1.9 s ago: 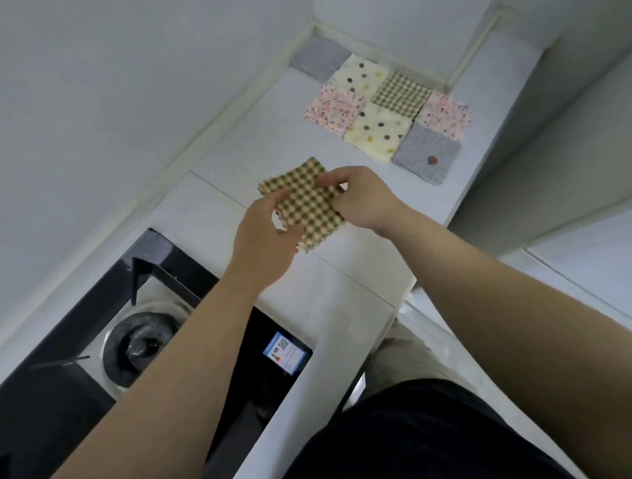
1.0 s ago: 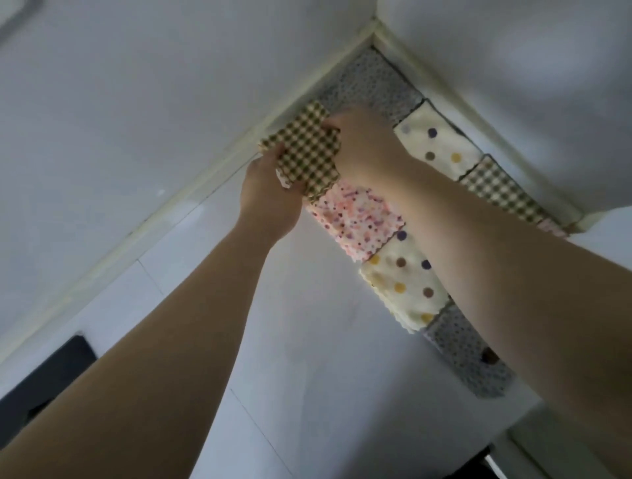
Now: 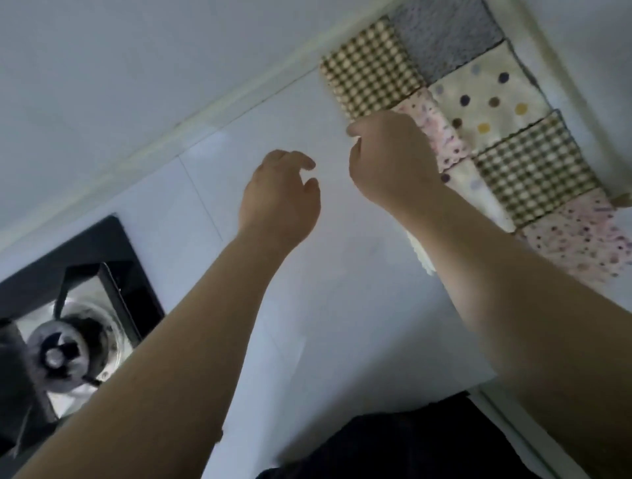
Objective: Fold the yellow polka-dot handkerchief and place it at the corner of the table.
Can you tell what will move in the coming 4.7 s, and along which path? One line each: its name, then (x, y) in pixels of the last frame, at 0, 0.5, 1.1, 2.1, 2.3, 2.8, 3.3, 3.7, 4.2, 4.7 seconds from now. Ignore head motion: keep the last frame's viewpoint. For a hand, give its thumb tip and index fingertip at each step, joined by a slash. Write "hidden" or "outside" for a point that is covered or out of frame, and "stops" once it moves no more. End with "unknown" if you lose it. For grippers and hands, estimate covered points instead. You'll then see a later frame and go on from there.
left hand: (309, 173)/(311, 157) (130, 450)/(141, 432) outside outside outside outside outside outside outside outside
right hand: (364, 141)/(358, 138) (185, 387)/(193, 402) outside outside outside outside outside outside outside outside

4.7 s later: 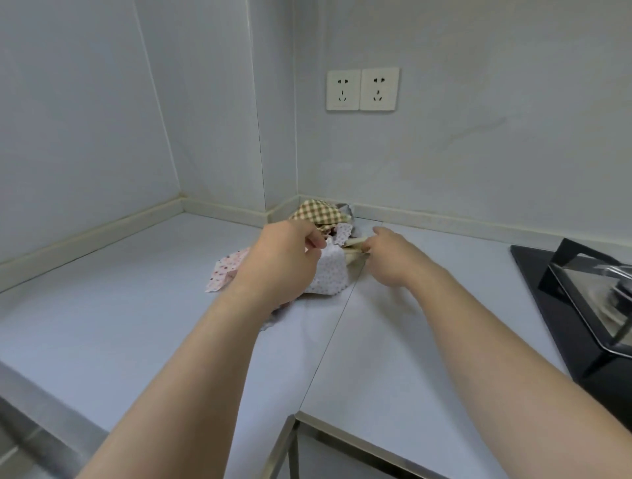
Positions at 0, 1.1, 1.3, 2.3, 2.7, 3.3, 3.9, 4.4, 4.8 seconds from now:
yellow polka-dot handkerchief: (354, 253) (364, 238) (341, 231) (353, 258) (326, 263) (333, 261) (387, 252) (392, 332) (408, 323)
left hand: (312, 244)/(322, 245) (326, 196)/(342, 210) (311, 193)/(315, 216) (380, 224)/(360, 183) (313, 184)/(328, 188) (308, 195)/(337, 173) (323, 172)/(324, 172) (333, 247)/(338, 255) (366, 264)/(373, 266)
right hand: (376, 258)/(367, 255) (371, 169)/(373, 151) (377, 167)/(374, 150) (372, 183)/(364, 162) (342, 230)/(351, 219) (368, 211)/(357, 225) (426, 153)/(415, 174) (437, 254)/(442, 258) (483, 252)/(468, 257)

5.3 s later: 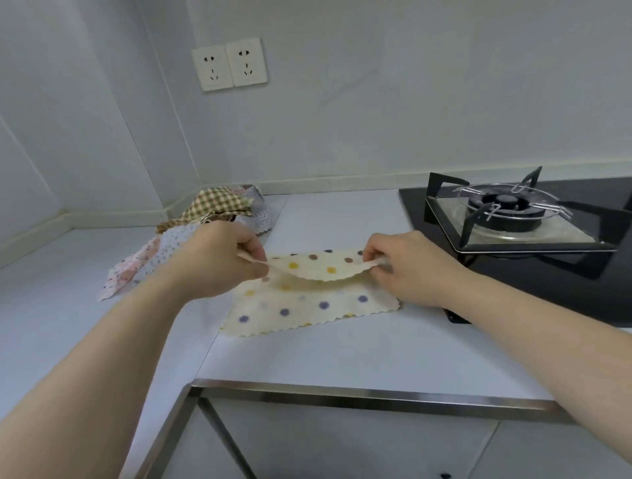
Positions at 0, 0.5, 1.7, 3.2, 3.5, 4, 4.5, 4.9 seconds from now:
yellow polka-dot handkerchief: (314, 288) (308, 296) (317, 296) (322, 293) (326, 288) (337, 302) (325, 315) (315, 315)
left hand: (267, 267)/(264, 262) (263, 331)/(253, 320) (313, 287)/(285, 261) (342, 300)/(313, 261) (351, 308)/(314, 259) (416, 364)/(385, 255) (317, 258)/(321, 276) (293, 299)/(318, 262)
right hand: (374, 267)/(368, 266) (363, 302)/(380, 298) (343, 285)/(332, 269) (356, 274)/(366, 274) (350, 236)/(355, 227) (339, 240)/(329, 210) (340, 243)/(323, 224) (340, 261)/(341, 263)

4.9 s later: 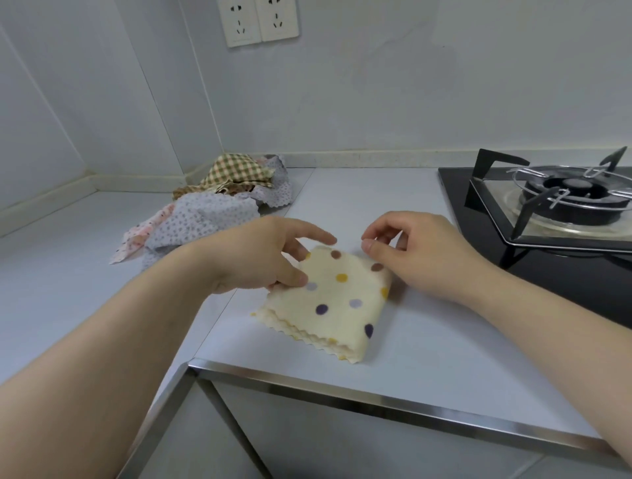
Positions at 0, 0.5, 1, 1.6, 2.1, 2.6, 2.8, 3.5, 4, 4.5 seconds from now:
yellow polka-dot handkerchief: (331, 301) (323, 305) (322, 302) (325, 308) (308, 264) (312, 258) (314, 265) (310, 253) (329, 254) (302, 226)
left hand: (308, 281)/(339, 241) (290, 285)/(330, 260) (315, 251)/(310, 236) (307, 258)/(315, 257) (301, 198)/(316, 175) (313, 188)/(323, 189) (317, 194)/(326, 195) (297, 188)/(305, 187) (300, 192)/(321, 197) (284, 182)/(277, 163)
right hand: (364, 242)/(366, 245) (359, 261)/(364, 267) (356, 263)/(374, 275) (355, 272)/(373, 285) (355, 292)/(342, 278) (358, 302)/(350, 287) (361, 311)/(336, 284) (365, 241)/(353, 252) (368, 216)/(373, 234) (351, 253)/(357, 221)

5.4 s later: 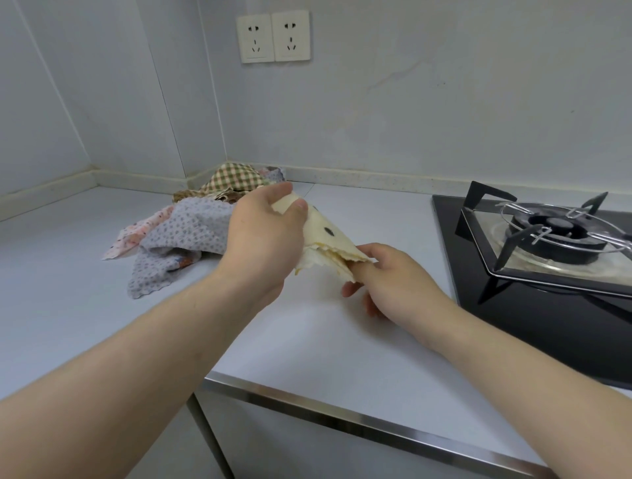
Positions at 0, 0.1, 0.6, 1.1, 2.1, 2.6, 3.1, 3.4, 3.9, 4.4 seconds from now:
yellow polka-dot handkerchief: (318, 239) (314, 238) (328, 242) (366, 266) (455, 278) hidden hidden hidden hidden hidden
left hand: (298, 197)/(289, 181) (284, 205)/(280, 185) (318, 198)/(318, 165) (352, 238)/(354, 201) (422, 252)/(430, 212) unknown
right hand: (352, 259)/(342, 256) (351, 257)/(342, 259) (367, 225)/(351, 253) (407, 209)/(381, 236) (529, 214)/(516, 245) unknown

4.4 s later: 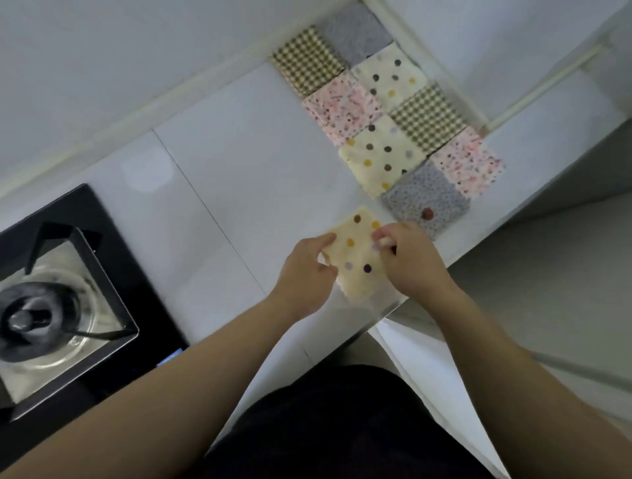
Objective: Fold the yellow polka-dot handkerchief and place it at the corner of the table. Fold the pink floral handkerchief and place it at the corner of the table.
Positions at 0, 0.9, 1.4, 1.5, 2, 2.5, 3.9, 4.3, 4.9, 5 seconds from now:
yellow polka-dot handkerchief: (357, 254) (370, 241) (385, 236) (384, 237) (374, 239) (374, 239) hidden hidden hidden hidden
left hand: (332, 264)/(332, 233) (329, 257)/(342, 225) (368, 238)/(388, 204) (365, 238)/(388, 206) (337, 242)/(359, 229) (236, 373)/(258, 353) outside outside outside outside
right hand: (387, 240)/(375, 238) (406, 245)/(401, 240) (369, 266)/(388, 246) (368, 267)/(387, 245) (372, 240)/(376, 244) (284, 314)/(293, 316) outside outside outside outside

